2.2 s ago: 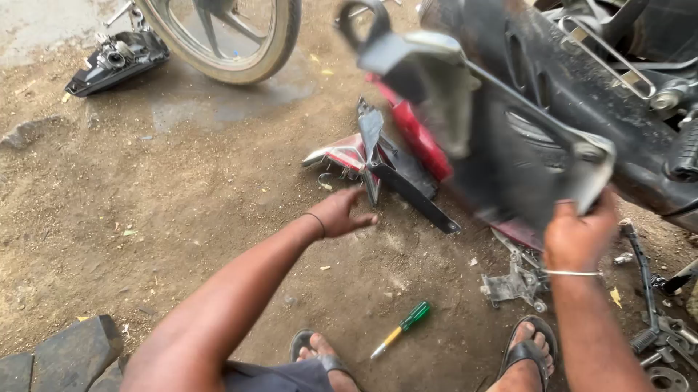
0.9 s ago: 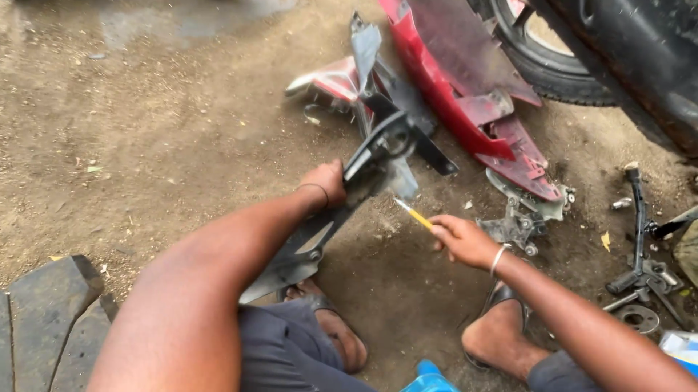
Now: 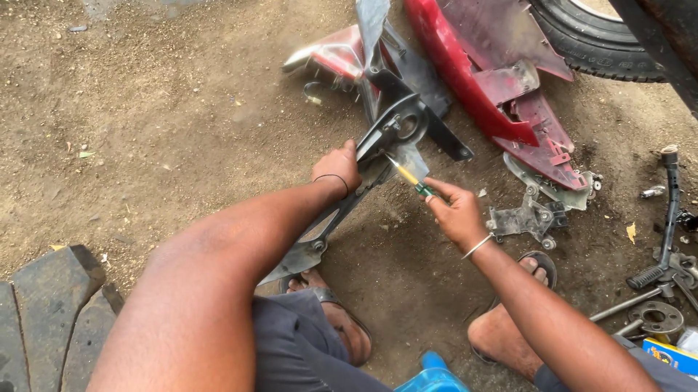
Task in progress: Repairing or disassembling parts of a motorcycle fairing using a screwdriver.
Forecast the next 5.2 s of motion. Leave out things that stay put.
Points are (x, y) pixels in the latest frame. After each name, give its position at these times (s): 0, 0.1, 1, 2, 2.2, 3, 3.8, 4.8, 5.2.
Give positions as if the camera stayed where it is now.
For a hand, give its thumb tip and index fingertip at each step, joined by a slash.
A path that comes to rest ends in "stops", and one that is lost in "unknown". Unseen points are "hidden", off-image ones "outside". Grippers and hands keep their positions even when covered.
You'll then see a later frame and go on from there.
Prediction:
grey-black fairing side panel: (349, 191) (348, 191) (346, 195) (346, 199) stops
right hand: (428, 198)/(424, 180) (428, 200)/(423, 181) (424, 197)/(420, 179) (417, 202)/(413, 184) (414, 206)/(410, 188) (415, 204)/(417, 182) (417, 211)/(417, 186) stops

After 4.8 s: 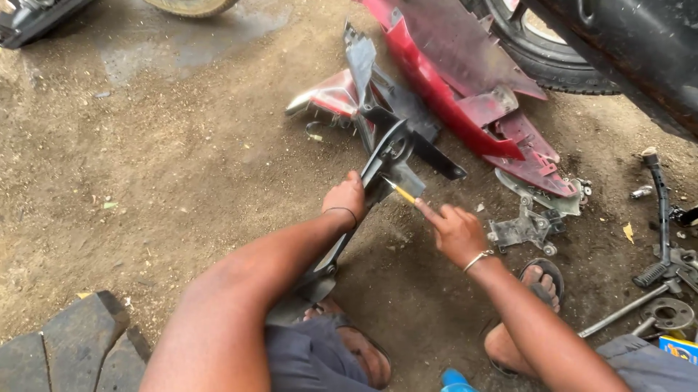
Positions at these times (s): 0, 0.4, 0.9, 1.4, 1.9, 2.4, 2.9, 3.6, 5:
green and yellow screwdriver: (414, 201) (413, 208) (412, 209) (415, 204) (408, 200) (403, 197) (406, 200) (406, 199) (392, 197)
left hand: (358, 200)/(352, 186) (359, 199)/(353, 186) (355, 198)/(350, 187) (357, 200)/(352, 188) (350, 193)/(345, 186) (347, 197)/(340, 186) (348, 198)/(342, 187) (350, 201)/(342, 188) (360, 197)/(373, 183)
right hand: (421, 227)/(419, 200) (421, 228)/(419, 204) (428, 219)/(431, 198) (444, 205)/(431, 216) (429, 204)/(425, 205) (425, 200)/(421, 208) (420, 208)/(423, 204) (428, 203)/(426, 204) (404, 214)/(400, 202)

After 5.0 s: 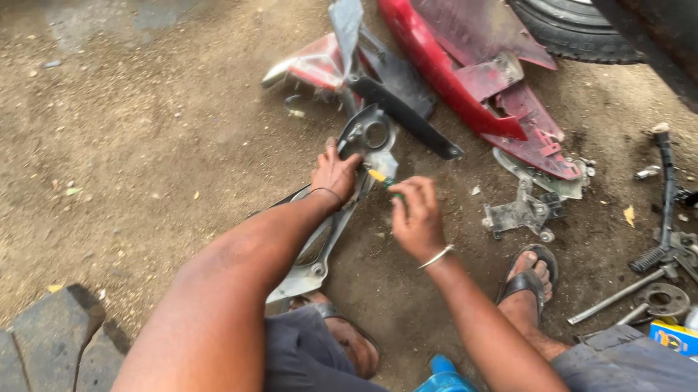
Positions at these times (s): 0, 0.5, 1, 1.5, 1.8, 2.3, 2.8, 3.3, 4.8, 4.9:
green and yellow screwdriver: (385, 181) (388, 205) (435, 200) (508, 267) (495, 276) (405, 221) (403, 210) (400, 205) (390, 197) (390, 196)
grey-black fairing side panel: (333, 212) (323, 226) (325, 229) (328, 242) (332, 240) (344, 232) (341, 225) stops
left hand: (348, 175)/(362, 159) (381, 211)/(400, 186) (409, 208)/(403, 191) (408, 257)/(402, 246) (413, 288)/(415, 277) (385, 219)/(377, 203) (392, 206)/(389, 200) stops
right hand: (398, 199)/(393, 187) (380, 212)/(385, 192) (462, 213)/(450, 209) (544, 296)/(521, 279) (529, 300)/(507, 284) (419, 237)/(415, 223) (412, 221)/(412, 209) (412, 212)/(414, 203) (397, 166)/(394, 184) (397, 159)/(396, 182)

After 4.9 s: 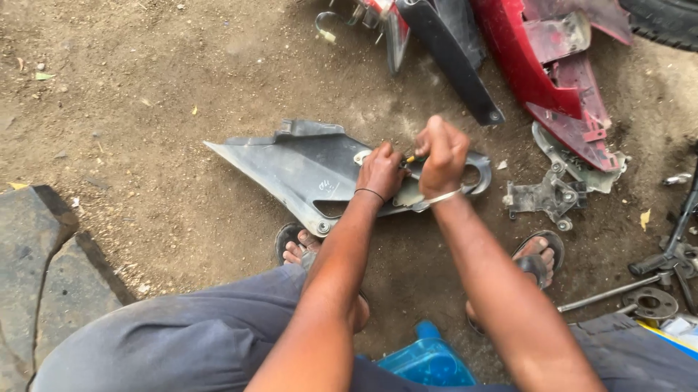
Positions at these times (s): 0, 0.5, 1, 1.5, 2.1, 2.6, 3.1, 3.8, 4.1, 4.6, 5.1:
green and yellow screwdriver: (414, 158) (424, 155) (431, 166) (433, 164) (417, 157) stops
right hand: (435, 118)/(426, 144) (448, 120)/(439, 133) (465, 136)/(457, 159) (466, 141)/(464, 156) (436, 124)/(434, 132) (434, 124)/(437, 147) (427, 167)/(426, 152) (456, 166)/(432, 158) (434, 173)/(434, 153) (428, 165)/(436, 151) (434, 170)/(425, 154)

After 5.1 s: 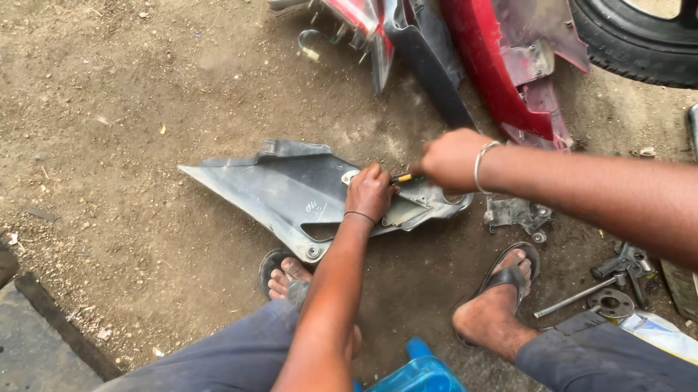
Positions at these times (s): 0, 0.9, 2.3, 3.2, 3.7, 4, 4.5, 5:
left hand: (397, 189)/(388, 183) (395, 190)/(385, 184) (380, 184)/(382, 177) (382, 184)/(380, 180) (377, 182)/(378, 170) (376, 187)/(374, 175) (389, 182)/(387, 172) (387, 182)/(386, 175)
right hand: (425, 187)/(414, 171) (420, 186)/(401, 177) (408, 190)/(402, 173) (413, 188)/(401, 177) (387, 152)/(379, 173) (380, 148)/(376, 155) (418, 139)/(409, 167) (418, 133)/(408, 166)

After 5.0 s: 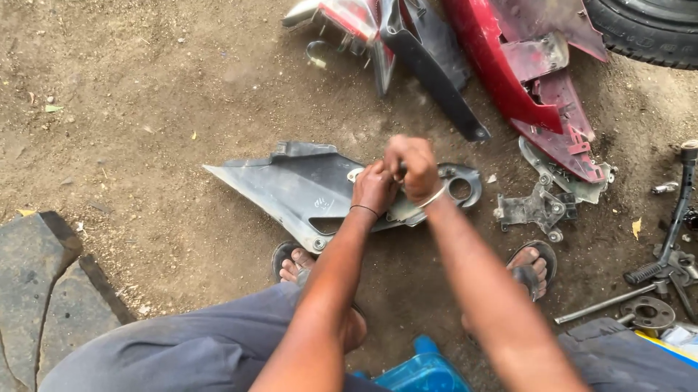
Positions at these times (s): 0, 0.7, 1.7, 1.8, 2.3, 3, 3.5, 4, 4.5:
green and yellow screwdriver: (401, 169) (397, 177) (402, 177) (398, 181) (403, 179) (475, 184) (545, 235) (463, 228) (379, 174)
left hand: (398, 182)/(396, 176) (396, 185)/(393, 180) (395, 187)/(393, 180) (396, 189)/(393, 178) (391, 187)/(393, 178) (395, 195)/(389, 188) (380, 202)/(389, 188) (332, 166)/(340, 150) (374, 177)/(361, 169)
right hand: (408, 130)/(403, 161) (403, 180)/(402, 171) (409, 179)/(410, 157) (411, 186)/(404, 179) (398, 192)/(387, 154) (487, 201)/(494, 182) (574, 261)/(566, 229) (484, 245)/(487, 218) (391, 179)/(395, 171)

